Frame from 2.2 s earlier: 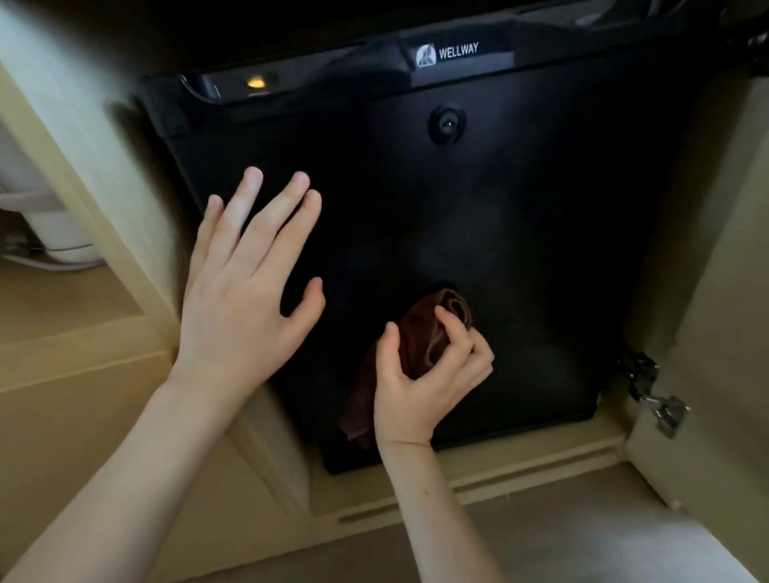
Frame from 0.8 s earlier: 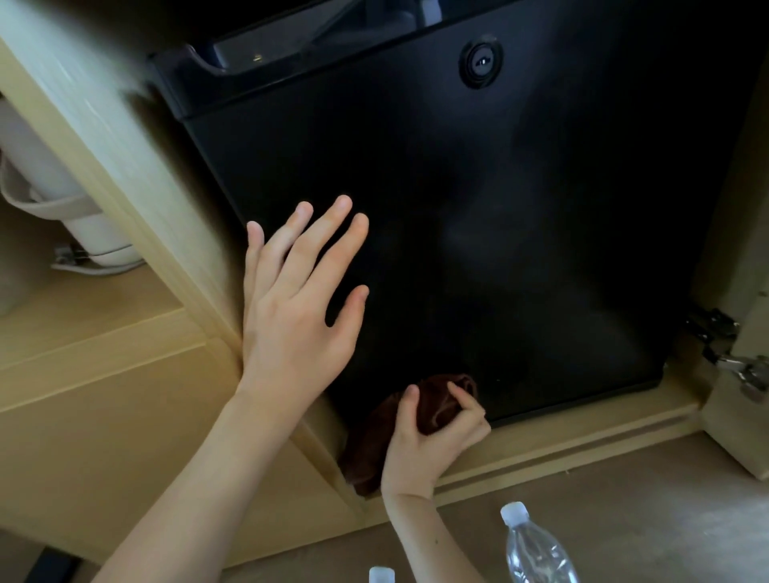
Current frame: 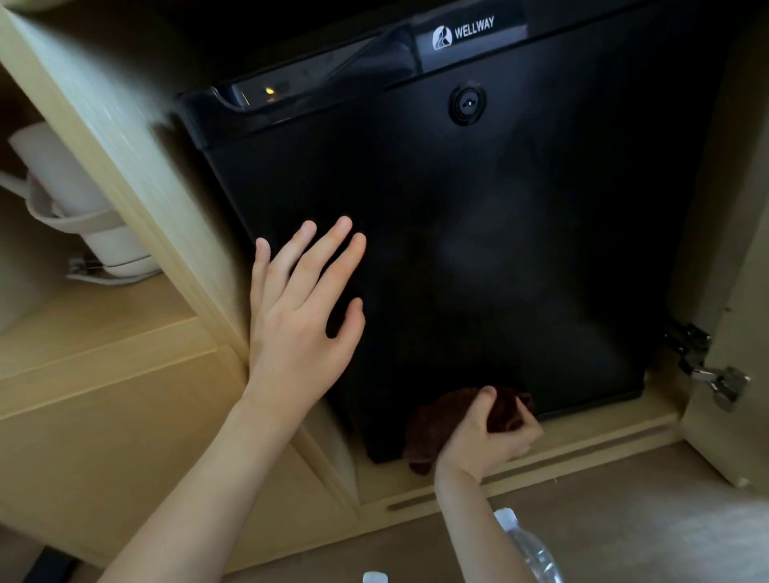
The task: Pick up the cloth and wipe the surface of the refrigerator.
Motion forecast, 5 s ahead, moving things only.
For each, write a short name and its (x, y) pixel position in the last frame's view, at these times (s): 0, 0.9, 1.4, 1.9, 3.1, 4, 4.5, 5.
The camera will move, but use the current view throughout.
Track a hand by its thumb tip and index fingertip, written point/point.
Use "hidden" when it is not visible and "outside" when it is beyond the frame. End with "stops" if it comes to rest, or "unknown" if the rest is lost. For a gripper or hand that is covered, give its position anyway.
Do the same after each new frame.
dark brown cloth: (451, 418) (471, 374) (491, 398) (427, 279) (447, 251) (497, 365) (505, 295) (523, 409)
left hand: (349, 290)/(350, 232) (403, 284)/(402, 206) (408, 312)/(411, 244) (353, 258)/(354, 205) (385, 260)/(378, 192) (426, 265)/(423, 191) (441, 242)/(433, 175) (440, 251)/(435, 181)
right hand: (489, 387)/(514, 397) (496, 334)/(530, 333) (515, 358)/(554, 360) (405, 259)/(443, 234) (425, 229)/(465, 207) (520, 316)/(555, 309) (507, 263)/(537, 252) (550, 367)/(577, 369)

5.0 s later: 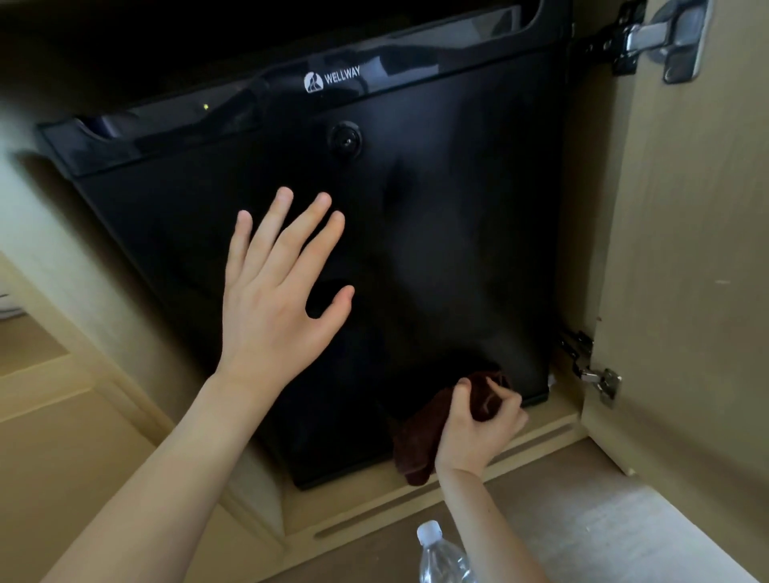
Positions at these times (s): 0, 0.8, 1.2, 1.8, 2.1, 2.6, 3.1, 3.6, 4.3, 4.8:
dark brown cloth: (439, 421) (445, 287) (455, 358) (474, 385) (481, 170) (504, 214) (503, 322) (458, 394) (298, 462) (292, 500)
left hand: (340, 275)/(328, 210) (372, 263)/(363, 205) (371, 269)/(365, 215) (392, 297)/(395, 236) (407, 242)/(407, 169) (402, 246)/(401, 183) (385, 264)/(378, 209) (348, 323)/(342, 272) (334, 333)/(335, 283) (329, 352)/(332, 313)
right hand: (462, 378)/(485, 379) (447, 247)/(472, 240) (471, 320)/(490, 314) (502, 342)/(521, 342) (497, 118)/(528, 104) (527, 160)/(550, 147) (522, 277)/(540, 269) (491, 358)/(509, 355) (323, 428)/(350, 423) (317, 449)/(337, 441)

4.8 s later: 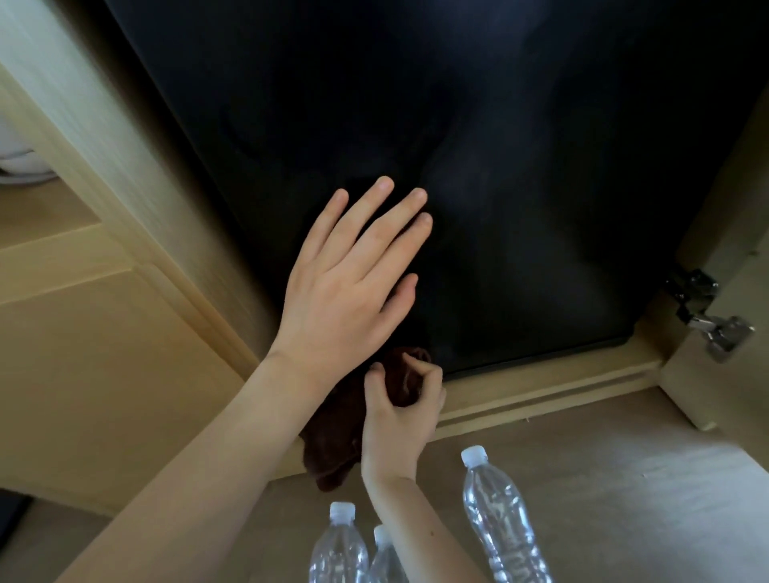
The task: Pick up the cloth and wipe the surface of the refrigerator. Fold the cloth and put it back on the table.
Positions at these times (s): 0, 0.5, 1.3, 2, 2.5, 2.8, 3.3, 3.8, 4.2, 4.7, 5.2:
dark brown cloth: (351, 415) (510, 542) hidden hidden hidden hidden hidden hidden hidden hidden hidden
left hand: (403, 259)/(411, 211) (381, 460)/(369, 418) unknown
right hand: (372, 365)/(395, 360) (461, 464)/(486, 406) unknown

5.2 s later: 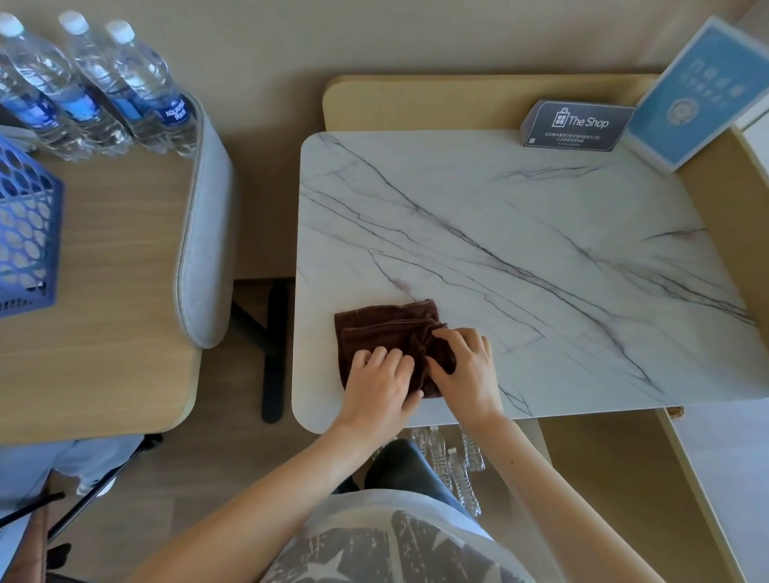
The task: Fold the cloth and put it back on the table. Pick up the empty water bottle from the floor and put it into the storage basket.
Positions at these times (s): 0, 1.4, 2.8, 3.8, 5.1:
dark brown cloth: (392, 341) (373, 240) (367, 169) stops
left hand: (423, 390)/(404, 376) (328, 261)/(325, 255) (354, 379)/(345, 358) outside outside
right hand: (431, 361)/(435, 336) (361, 244)/(366, 226) (415, 383)/(421, 358) outside outside

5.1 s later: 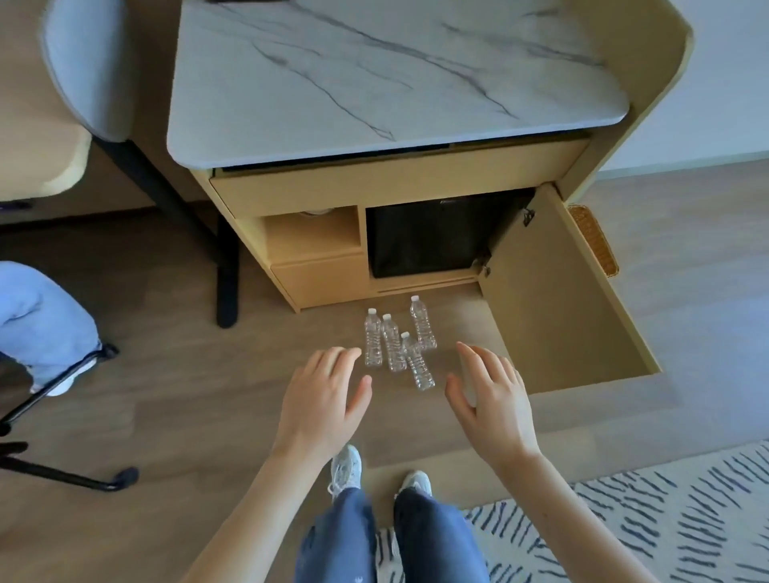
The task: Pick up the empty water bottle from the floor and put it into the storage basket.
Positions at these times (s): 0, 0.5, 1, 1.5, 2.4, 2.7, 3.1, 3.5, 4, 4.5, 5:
empty clear plastic bottle: (373, 338) (373, 338) (373, 338) (372, 337) (368, 333) (365, 336) (353, 318) (337, 259) (393, 225) outside outside
empty clear plastic bottle: (393, 343) (393, 343) (393, 343) (388, 342) (387, 340) (390, 340) (400, 312) (430, 257) (537, 244) outside hidden
left hand: (365, 375)/(355, 358) (372, 344)/(368, 335) (369, 345)/(366, 334) (379, 347)/(366, 342) (375, 347)/(366, 345) (373, 351)/(364, 348) (366, 342)/(351, 334) (375, 315)/(335, 292) (441, 313)/(384, 266) outside outside
right hand: (456, 374)/(462, 349) (401, 350)/(405, 340) (388, 355)/(393, 343) (382, 352)/(397, 335) (383, 352)/(395, 345) (384, 355)/(398, 345) (390, 335)/(412, 324) (410, 313)/(455, 280) (492, 323)/(574, 268) outside outside

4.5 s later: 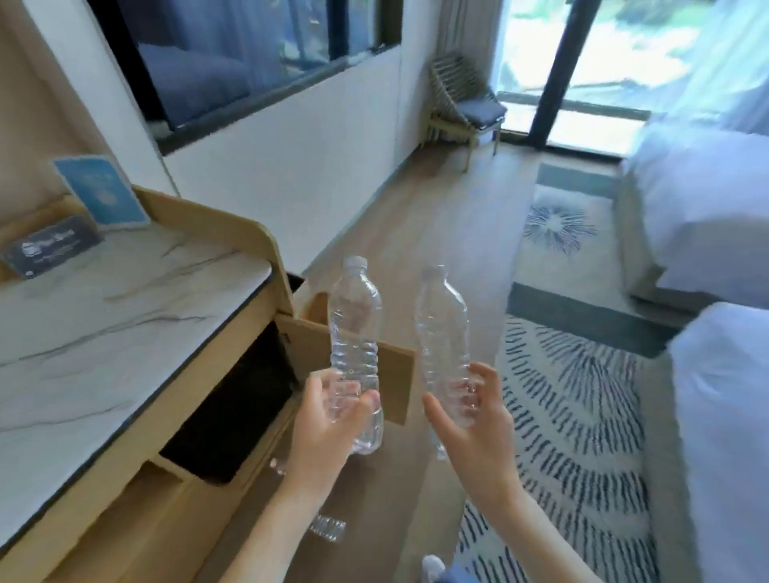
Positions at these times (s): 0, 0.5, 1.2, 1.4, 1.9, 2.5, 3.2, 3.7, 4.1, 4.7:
empty clear plastic bottle: (356, 355) (574, 350) (635, 214) (615, 177) (574, 123) (493, 128) (385, 169) (333, 196) (314, 218) (314, 290)
empty clear plastic bottle: (443, 358) (673, 390) (695, 220) (668, 178) (611, 115) (508, 107) (395, 141) (336, 166) (317, 182) (322, 262)
left hand: (378, 400)/(353, 373) (593, 387)/(557, 361) (654, 225)/(623, 226) (632, 183)/(605, 189) (589, 126)/(569, 133) (512, 121)/(495, 137) (402, 164)/(392, 177) (347, 187)/(339, 204) (330, 211)/(320, 223) (327, 286)/(319, 294)
right hand: (421, 398)/(461, 369) (626, 415)/(678, 413) (665, 247)/(691, 242) (644, 202)/(665, 198) (596, 136)/(610, 130) (509, 125)/(504, 119) (402, 162)/(396, 154) (344, 183)/(340, 178) (326, 200)/(325, 193) (329, 277)/(328, 267)

